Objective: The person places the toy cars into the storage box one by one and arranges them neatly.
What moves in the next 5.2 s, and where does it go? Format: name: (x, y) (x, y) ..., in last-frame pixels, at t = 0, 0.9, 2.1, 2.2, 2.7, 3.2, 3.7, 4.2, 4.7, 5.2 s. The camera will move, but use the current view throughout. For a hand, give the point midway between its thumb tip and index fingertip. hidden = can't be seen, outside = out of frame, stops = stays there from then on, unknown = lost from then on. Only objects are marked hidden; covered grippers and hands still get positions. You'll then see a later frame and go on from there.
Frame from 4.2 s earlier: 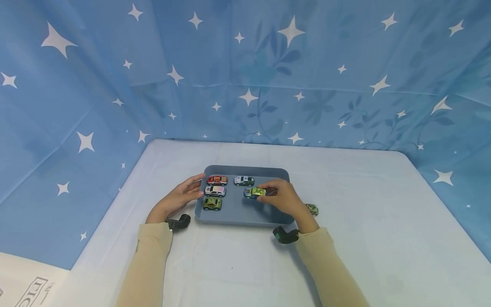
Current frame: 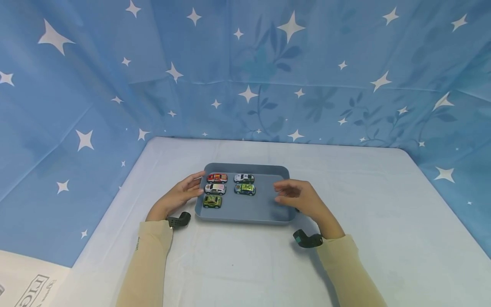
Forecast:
green camouflage toy car: (307, 207) (307, 207) (307, 207) (307, 207) (307, 206) (307, 206) (309, 204) (305, 203) (299, 202) (293, 202)
right hand: (280, 194) (301, 191) (311, 201) (311, 202) (310, 208) (311, 210) (313, 207) (309, 205) (303, 205) (297, 205)

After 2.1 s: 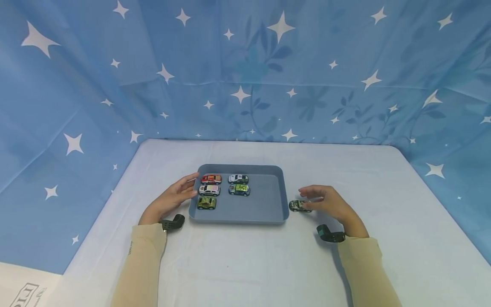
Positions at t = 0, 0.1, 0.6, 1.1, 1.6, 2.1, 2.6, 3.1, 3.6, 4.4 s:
green camouflage toy car: (301, 206) (301, 206) (301, 206) (301, 205) (303, 203) (299, 202) (292, 201) (287, 202) (280, 202) (271, 201)
right hand: (305, 200) (305, 201) (304, 207) (306, 209) (307, 206) (303, 204) (297, 204) (291, 204) (285, 205) (275, 203)

